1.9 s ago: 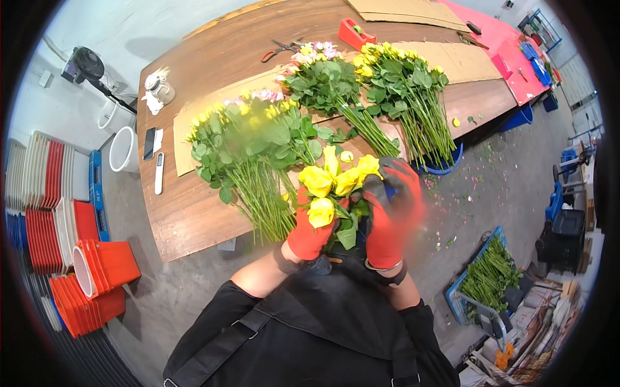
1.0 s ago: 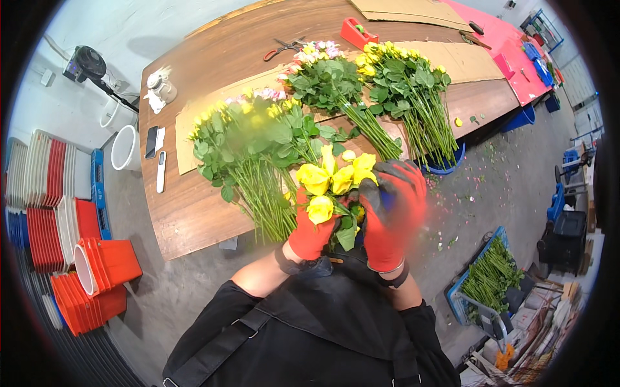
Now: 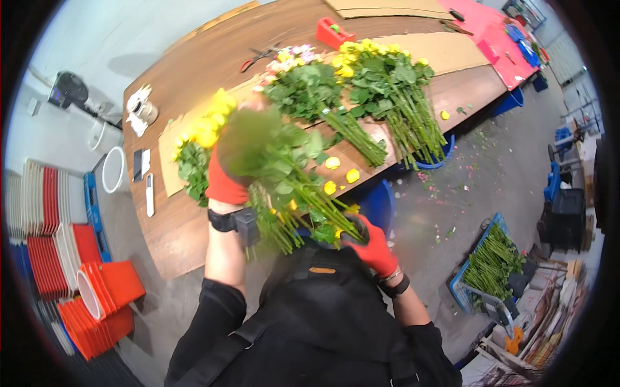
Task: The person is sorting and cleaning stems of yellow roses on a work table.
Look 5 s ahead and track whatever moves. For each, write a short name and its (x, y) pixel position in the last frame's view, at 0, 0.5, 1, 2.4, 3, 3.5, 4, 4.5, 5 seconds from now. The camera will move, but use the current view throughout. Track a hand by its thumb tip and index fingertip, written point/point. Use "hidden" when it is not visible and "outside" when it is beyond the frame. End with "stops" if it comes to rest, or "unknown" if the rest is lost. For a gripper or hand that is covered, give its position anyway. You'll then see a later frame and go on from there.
bunch of yellow roses: (276, 164) (405, 69) hidden hidden hidden hidden hidden hidden hidden
bunch of yellow roses: hidden (266, 151) (266, 151) (311, 196) (332, 221) (313, 203) (313, 213) (326, 214) (323, 209)
left hand: (263, 139)/(262, 116) (263, 173)/(275, 165) (251, 197)/(256, 189) (290, 206)/(284, 169) (318, 226)/(320, 199) (317, 205)/(309, 183) (312, 215)/(302, 188) (327, 217)/(318, 188) (316, 205)/(318, 180)
right hand: (343, 241)/(348, 214) (428, 137)/(439, 126) (353, 140)/(356, 125) (342, 227)/(336, 222) (344, 243)/(341, 228) (373, 204)/(372, 176) (326, 208)/(334, 180) (343, 205)/(357, 191) (352, 222)/(364, 202)

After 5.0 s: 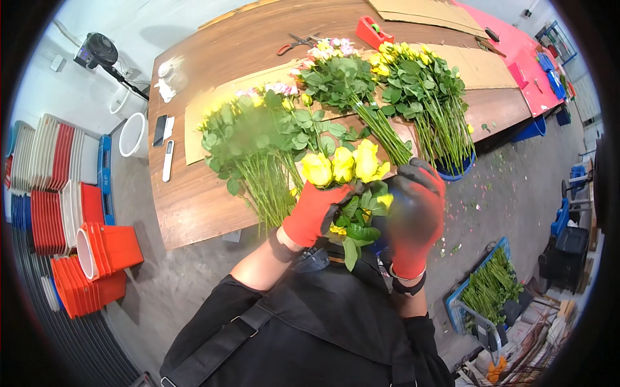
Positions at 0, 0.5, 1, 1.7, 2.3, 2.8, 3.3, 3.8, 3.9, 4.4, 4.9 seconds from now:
bunch of yellow roses: (351, 192) (347, 191) (360, 177) (370, 189) (316, 141) (432, 78) hidden hidden hidden hidden hidden
pair of yellow roses: (314, 133) (314, 133) (314, 133) (314, 133) (314, 133) (314, 133) (313, 137) (322, 125) (327, 133) (347, 183) (349, 190)
left hand: (348, 184)/(351, 161) (349, 182)/(353, 164) (369, 179)/(353, 148) (368, 194)/(358, 164) (295, 112)/(302, 94) (282, 151)/(296, 144) (268, 179)/(275, 173) (281, 163)/(283, 154) (296, 152)/(296, 139) (331, 186)/(328, 163) (339, 195)/(337, 163)
right hand: (383, 203)/(399, 183) (386, 195)/(396, 183) (351, 197)/(376, 170) (371, 189)/(394, 159) (365, 218)/(375, 193) (451, 153)/(463, 141) (324, 165)/(333, 150) (356, 172)/(361, 164) (364, 189)/(368, 180) (368, 228)/(373, 214) (369, 229)/(373, 215)

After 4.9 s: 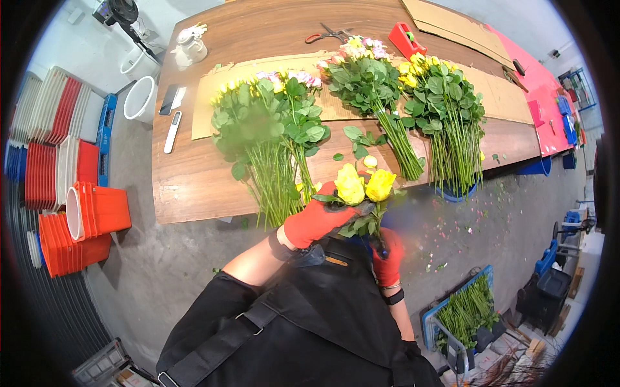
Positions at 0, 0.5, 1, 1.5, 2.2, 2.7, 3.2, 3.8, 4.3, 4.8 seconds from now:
pair of yellow roses: (366, 203) (371, 198) (388, 210) (393, 205) (394, 214) (392, 206) (368, 181) (347, 128) (451, 105) hidden
left hand: (359, 209)/(363, 175) (369, 207)/(377, 189) (386, 227)/(391, 194) (388, 213)/(404, 198) (401, 216)/(415, 198) (394, 208)/(399, 182) (371, 174)/(378, 162) (304, 111)/(315, 94) (265, 168)/(268, 157) (256, 181)/(259, 174)
right hand: (373, 242)/(381, 229) (388, 236)/(400, 211) (395, 219)/(411, 197) (415, 216)/(426, 201) (394, 212)/(401, 199) (420, 213)/(438, 193) (425, 213)/(429, 204) (397, 221)/(407, 203) (448, 142)/(461, 128) (312, 160)/(316, 155)

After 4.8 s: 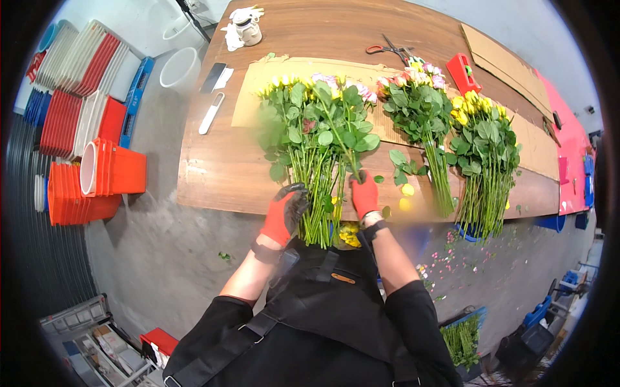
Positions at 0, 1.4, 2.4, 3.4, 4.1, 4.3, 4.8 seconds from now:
bunch of yellow roses: (339, 131) (395, 217) (428, 249) (428, 253) (417, 251) (417, 249) (423, 261)
left hand: (296, 190)/(299, 183) (412, 212)/(418, 203) (426, 246)/(431, 217) (422, 237)/(427, 220) (428, 228)/(436, 234) (428, 227)/(436, 233) (424, 244)/(429, 251)
right hand: (353, 178)/(358, 173) (388, 287)/(386, 273) (448, 251)/(469, 230) (454, 257)/(479, 252) (464, 253)/(477, 240) (467, 262)/(488, 248) (467, 251)/(474, 233)

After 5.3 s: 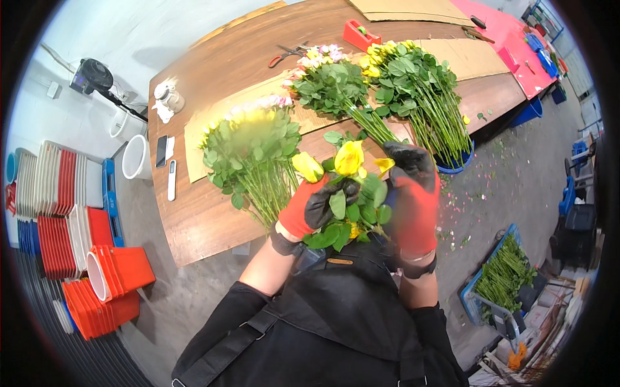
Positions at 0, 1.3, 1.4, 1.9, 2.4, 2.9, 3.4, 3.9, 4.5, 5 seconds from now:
bunch of yellow roses: (344, 192) (348, 188) (346, 188) (259, 191) (220, 225) (217, 226) (210, 232) (232, 205) (280, 194) (248, 211)
single yellow rose: hidden hidden hidden hidden hidden (255, 154) (270, 128) (274, 116) hidden hidden
left hand: (335, 179)/(353, 171) (348, 180)/(351, 165) (343, 177)/(348, 164) (242, 166)/(254, 162) (201, 206)/(214, 201) (200, 209)/(214, 205) (192, 211)/(204, 207) (211, 172)/(222, 163) (258, 180)/(265, 164) (235, 187)/(244, 183)
right hand: (396, 173)/(396, 148) (366, 181)/(382, 165) (363, 183)/(377, 168) (371, 217)/(371, 200) (258, 183)/(272, 173) (261, 175)/(274, 168) (301, 165)/(303, 155) (321, 161)/(322, 148) (355, 225)/(361, 207) (332, 176)/(341, 156)

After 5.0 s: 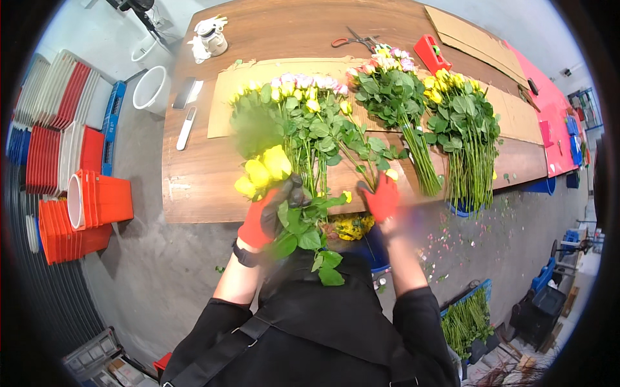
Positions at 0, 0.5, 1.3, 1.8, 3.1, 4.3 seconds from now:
bunch of yellow roses: (291, 213) (298, 188) (371, 215) (359, 202) (377, 232) (490, 135)
small bunch of yellow roses: (354, 145) (371, 142) hidden hidden hidden hidden
left hand: (284, 180)/(294, 178) (291, 155)/(301, 148) (364, 225)/(380, 202) (356, 223)/(372, 199) (378, 246)/(393, 195) (367, 135)/(375, 129)
right hand: (367, 187)/(382, 170) (392, 200)/(389, 193) (393, 252)/(386, 238) (396, 247)/(402, 235) (388, 262)/(397, 250) (480, 216)/(492, 205)

